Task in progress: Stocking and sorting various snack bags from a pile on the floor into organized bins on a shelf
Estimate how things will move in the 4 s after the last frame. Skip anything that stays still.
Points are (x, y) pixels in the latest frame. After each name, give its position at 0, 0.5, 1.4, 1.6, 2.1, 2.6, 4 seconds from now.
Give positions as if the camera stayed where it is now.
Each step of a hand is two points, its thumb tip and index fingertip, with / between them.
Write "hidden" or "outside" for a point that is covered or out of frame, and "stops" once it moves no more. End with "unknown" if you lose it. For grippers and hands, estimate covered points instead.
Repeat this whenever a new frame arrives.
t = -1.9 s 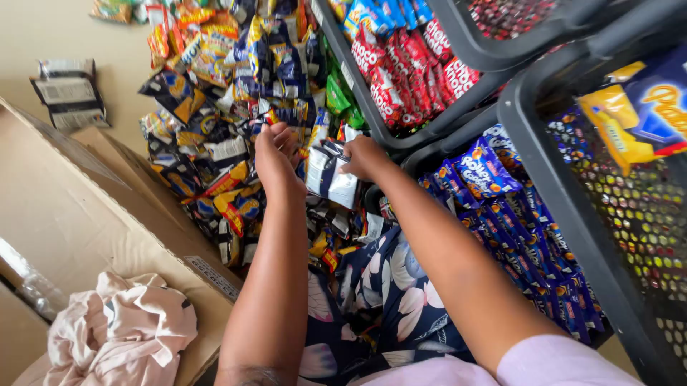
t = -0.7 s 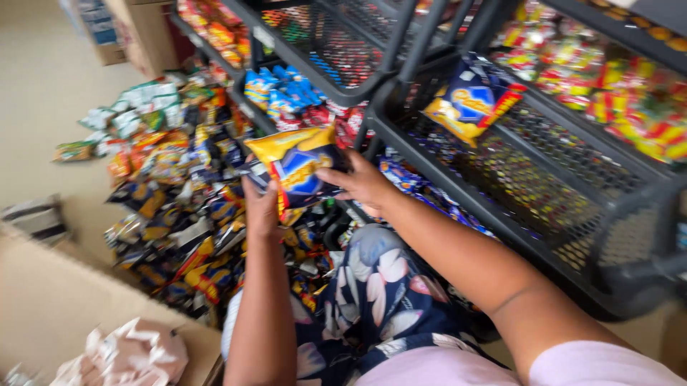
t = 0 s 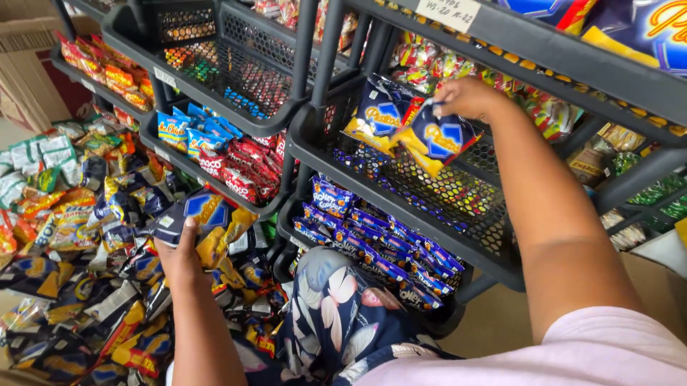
navy and yellow Piattos bag: (438, 136) (368, 127) (362, 108) (361, 98) (363, 114) (356, 113) (358, 130)
navy and yellow Piattos bag: (201, 222) (198, 223) (195, 220) (195, 210) (203, 207) (204, 207) (283, 200)
left hand: (184, 218)/(168, 222) (183, 216)/(165, 223) (173, 216)/(160, 223) (180, 202)/(166, 210) (188, 209)/(180, 207) (188, 210)/(178, 208) (260, 216)/(250, 194)
right hand: (435, 116)/(436, 102) (365, 100)/(363, 82) (339, 147)/(332, 123) (332, 146)/(329, 123) (364, 118)/(408, 103) (360, 105)/(378, 59) (293, 206)/(284, 172)

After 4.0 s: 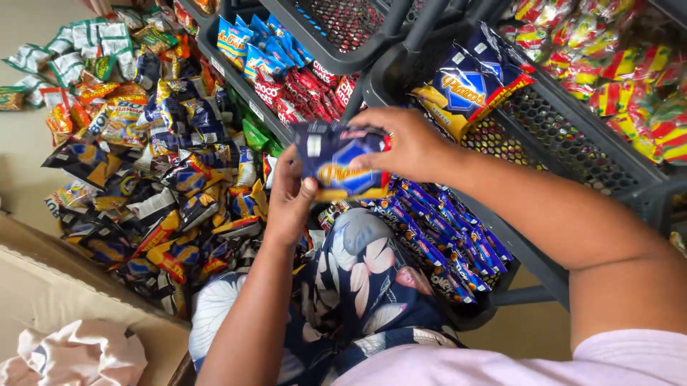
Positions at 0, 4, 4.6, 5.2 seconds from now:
navy and yellow Piattos bag: hidden (276, 238) (259, 174) (208, 176)
left hand: (312, 176)/(302, 145) (193, 179)/(195, 188) (218, 167)/(222, 168) (188, 167)/(179, 168)
right hand: (352, 174)/(350, 128) (272, 230)/(278, 218) (244, 204)/(253, 198) (262, 223)/(267, 225)

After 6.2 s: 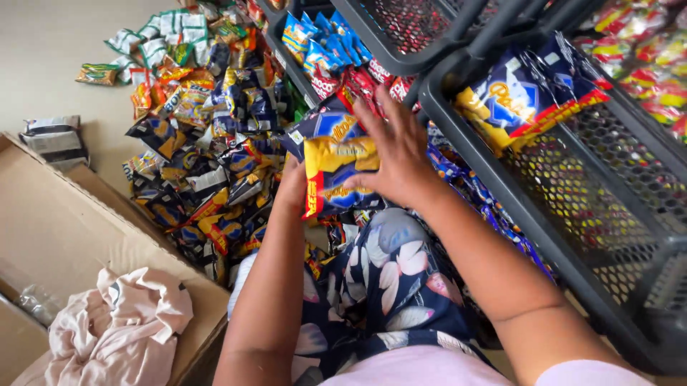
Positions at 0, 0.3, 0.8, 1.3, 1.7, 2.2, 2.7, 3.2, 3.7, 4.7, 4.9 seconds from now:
navy and yellow Piattos bag: (325, 127) (334, 123) (317, 130) (317, 126) (315, 125) (315, 122) (313, 122) (317, 119) (361, 144) (596, 94) (654, 101)
navy and yellow Piattos bag: (341, 175) (349, 176) (358, 169) (351, 162) (502, 87) (591, 147) (462, 91) (469, 90) (473, 95) (486, 87) (486, 87)
left hand: (296, 141)/(284, 134) (316, 149)/(312, 139) (315, 148)/(308, 138) (328, 154)/(306, 136) (312, 140)/(293, 119) (312, 141)/(293, 121) (313, 140)/(294, 118) (314, 129)/(293, 120) (347, 150)/(330, 137) (322, 131)/(339, 123) (315, 127)/(333, 120)
right hand: (346, 183)/(355, 100) (354, 187)/(382, 105) (382, 171)/(349, 179) (372, 163)/(385, 139) (568, 103)/(580, 49) (623, 133)/(624, 124) (495, 67)/(507, 53) (504, 71)/(496, 42) (494, 108)/(488, 79) (616, 105)/(623, 77) (671, 101)/outside

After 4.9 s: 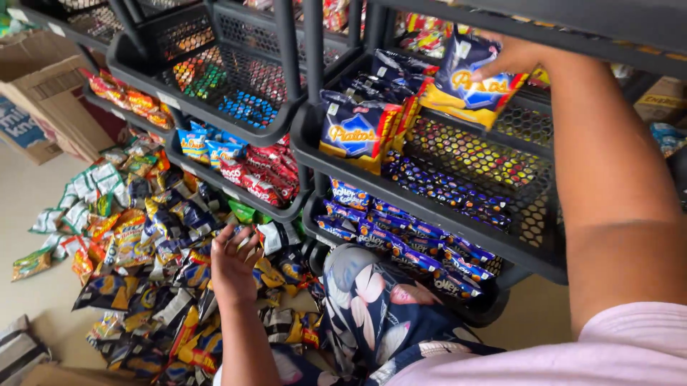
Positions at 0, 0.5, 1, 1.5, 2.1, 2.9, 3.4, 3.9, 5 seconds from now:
navy and yellow Piattos bag: (470, 84) (454, 100) (442, 103) (435, 101) (453, 95) (464, 96) (457, 119) stops
left hand: (213, 244)/(230, 227) (210, 236)/(228, 223) (210, 235)/(228, 222) (205, 237)/(225, 224) (205, 237)/(224, 223) (206, 237)/(226, 225) (187, 252)/(193, 246) (167, 264)/(178, 255) (153, 247)/(159, 236)
right hand: (481, 78)/(474, 37) (459, 98)/(461, 69) (446, 101)/(444, 72) (428, 116)/(442, 74) (419, 96)/(427, 102) (434, 51)/(431, 49) (325, 182)/(307, 160) (233, 255)/(232, 248) (258, 296)/(270, 299)

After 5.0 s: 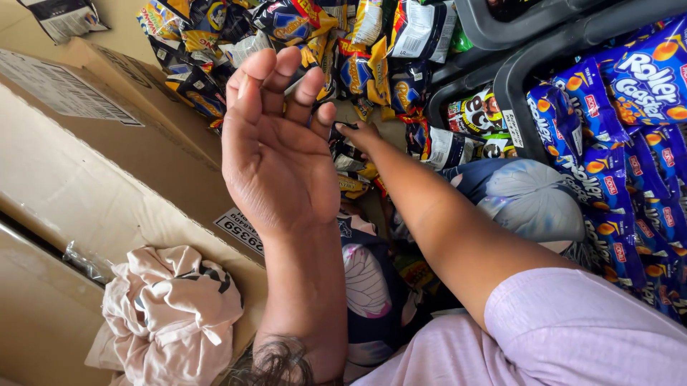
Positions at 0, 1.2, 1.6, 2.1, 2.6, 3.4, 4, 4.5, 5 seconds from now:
navy and yellow Piattos bag: hidden (544, 221) (592, 345) outside (610, 369) outside outside outside outside
navy and yellow Piattos bag: hidden hidden (515, 359) outside outside outside outside outside outside
left hand: (242, 92)/(262, 59) (380, 203)/(401, 170) (496, 275)/(490, 243) (522, 301)/(493, 286) (587, 385)/(565, 335) outside/(561, 366) outside/(572, 381) outside outside
right hand: (338, 126)/(348, 131) (650, 209)/(667, 195) outside outside (605, 319)/(589, 317) (617, 385)/(662, 355) outside outside outside

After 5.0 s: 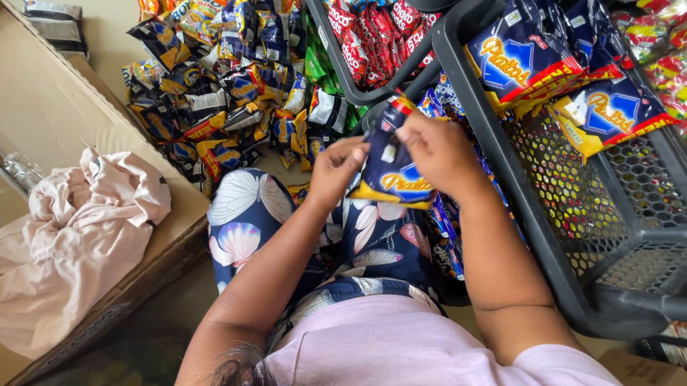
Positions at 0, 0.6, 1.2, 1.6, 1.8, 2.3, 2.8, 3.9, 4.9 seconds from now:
navy and yellow Piattos bag: (397, 166) (498, 116) (437, 155) (415, 180) (402, 200) (382, 221) (381, 210) (375, 202) (388, 150)
navy and yellow Piattos bag: (360, 177) (458, 173) (426, 196) (378, 223) stops
left hand: (366, 151)/(371, 151) (403, 175)/(409, 166) (353, 200)/(355, 194) (336, 240)/(339, 235) (339, 226)/(326, 220) (360, 170)/(356, 196) (337, 157)/(342, 175) (369, 149)/(365, 157) (381, 182)/(371, 164)
right hand: (407, 135)/(408, 146) (581, 94)/(564, 105) (497, 127)/(483, 144) (454, 139)/(449, 158) (424, 157)/(424, 175) (398, 184)/(407, 202) (437, 158)/(435, 182) (423, 217)/(430, 214) (459, 167)/(460, 183)

